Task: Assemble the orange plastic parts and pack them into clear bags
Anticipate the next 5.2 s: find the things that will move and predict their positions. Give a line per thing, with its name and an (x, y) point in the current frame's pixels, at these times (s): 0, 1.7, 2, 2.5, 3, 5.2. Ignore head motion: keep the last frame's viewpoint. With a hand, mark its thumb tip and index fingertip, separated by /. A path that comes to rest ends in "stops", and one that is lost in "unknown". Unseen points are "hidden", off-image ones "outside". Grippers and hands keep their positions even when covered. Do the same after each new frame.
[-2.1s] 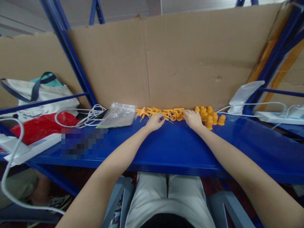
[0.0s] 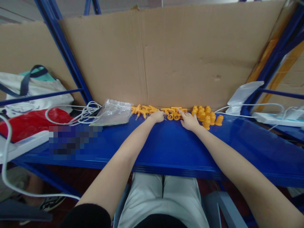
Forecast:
clear plastic bag with colorful header: hidden hidden (147, 92) (140, 115) (142, 115) (137, 119)

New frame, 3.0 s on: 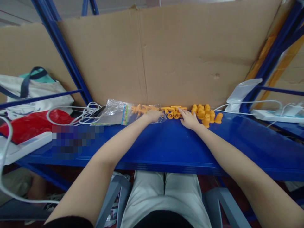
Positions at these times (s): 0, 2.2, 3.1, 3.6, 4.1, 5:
clear plastic bag with colorful header: (143, 115) (137, 118) (139, 117) (148, 118) (150, 116) (154, 112)
orange plastic plunger toy: (173, 108) (173, 108) (173, 107) (176, 108) (178, 103) (174, 111)
left hand: (157, 117)/(164, 117) (152, 118)/(155, 118) (153, 113)/(154, 115) (159, 118)/(160, 121) (160, 117)/(162, 119) (165, 114)/(166, 116)
right hand: (181, 118)/(178, 107) (181, 118)/(178, 108) (179, 113)/(178, 106) (178, 111)/(179, 110) (181, 105)/(181, 103) (172, 113)/(173, 109)

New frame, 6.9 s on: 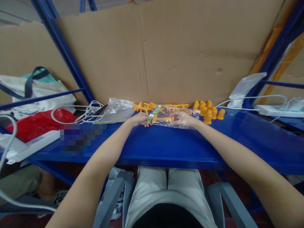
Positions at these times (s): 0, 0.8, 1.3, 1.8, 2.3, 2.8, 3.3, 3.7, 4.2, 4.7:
clear plastic bag with colorful header: (172, 118) (168, 119) (166, 119) (164, 123) (163, 122) (160, 122) stops
orange plastic plunger toy: (163, 119) (159, 123) (158, 124) (157, 128) (156, 127) (152, 126) stops
left hand: (154, 119)/(151, 121) (149, 121)/(146, 121) (145, 115)/(145, 116) (162, 115)/(162, 108) (160, 115)/(159, 109) (157, 114)/(155, 108) stops
right hand: (171, 122)/(168, 118) (168, 126)/(166, 123) (167, 126)/(165, 124) (163, 128)/(160, 126) (166, 122)/(163, 123) (185, 110)/(180, 107) (180, 115)/(178, 112) (177, 114)/(182, 112) (184, 107)/(184, 106) (188, 103)/(186, 103)

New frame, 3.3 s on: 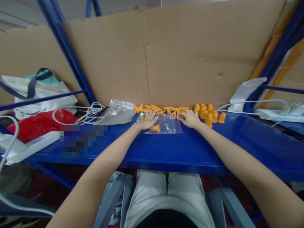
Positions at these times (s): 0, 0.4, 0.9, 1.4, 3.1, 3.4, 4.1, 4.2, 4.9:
clear plastic bag with colorful header: (160, 124) (160, 124) (160, 124) (160, 124) (169, 127) (169, 128) (167, 127) (166, 127) (158, 125)
orange plastic plunger toy: (152, 128) (152, 128) (152, 128) (152, 128) hidden (161, 131) (160, 131) (159, 131) (149, 130)
orange plastic plunger toy: (180, 113) (181, 114) (185, 112) (182, 115) (166, 120) (165, 120) (164, 119) (163, 119) (155, 120)
right hand: (180, 118)/(178, 115) (178, 117)/(183, 115) (184, 110)/(185, 109) (189, 106)/(187, 106) (168, 119)/(169, 119) (168, 120)/(169, 119) (170, 122)/(172, 121) (169, 123)/(169, 122) (190, 113)/(184, 110)

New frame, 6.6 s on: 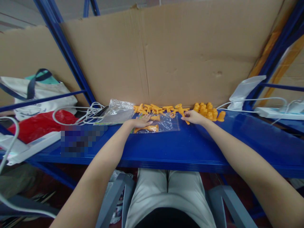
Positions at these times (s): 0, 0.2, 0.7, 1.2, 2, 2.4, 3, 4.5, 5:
orange plastic plunger toy: (147, 128) (147, 128) (147, 128) (148, 128) (147, 131) (147, 132) (148, 132) (151, 130) (153, 130)
orange plastic plunger toy: (153, 118) (153, 118) (153, 118) (156, 118) (154, 121) (154, 122) (153, 122) (157, 121) (159, 122)
orange plastic plunger toy: (182, 113) (180, 109) (180, 117) (171, 121) (170, 123) (168, 124) (168, 123) (165, 117) (165, 118)
left hand: (153, 122)/(151, 115) (153, 122)/(152, 115) (153, 122)/(152, 114) (154, 119)/(154, 116) (156, 116)/(153, 124) (158, 115)/(158, 121) (154, 111)/(156, 117) (150, 110)/(152, 114) (151, 111)/(154, 114)
right hand: (182, 117)/(184, 119) (183, 113)/(181, 113) (185, 116)/(184, 117) (176, 121)/(174, 122) (173, 125)/(172, 125) (173, 126)/(171, 126) (171, 125)/(170, 126) (170, 119)/(170, 115) (171, 119)/(175, 116)

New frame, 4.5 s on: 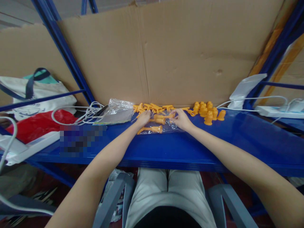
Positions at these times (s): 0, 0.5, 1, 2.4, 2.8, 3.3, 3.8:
orange plastic plunger toy: (187, 110) (187, 110) (187, 110) (187, 110) (186, 109) (183, 114) (184, 116)
left hand: (150, 109)/(152, 113) (151, 110)/(154, 113) (152, 109)/(154, 114) (155, 119)/(156, 123) (156, 117)/(158, 118) stops
right hand: (170, 118)/(169, 114) (171, 118)/(175, 115) (171, 121)/(173, 117) (174, 116)/(173, 113) (192, 112)/(189, 108) (187, 114)/(181, 113) (187, 117)/(181, 115)

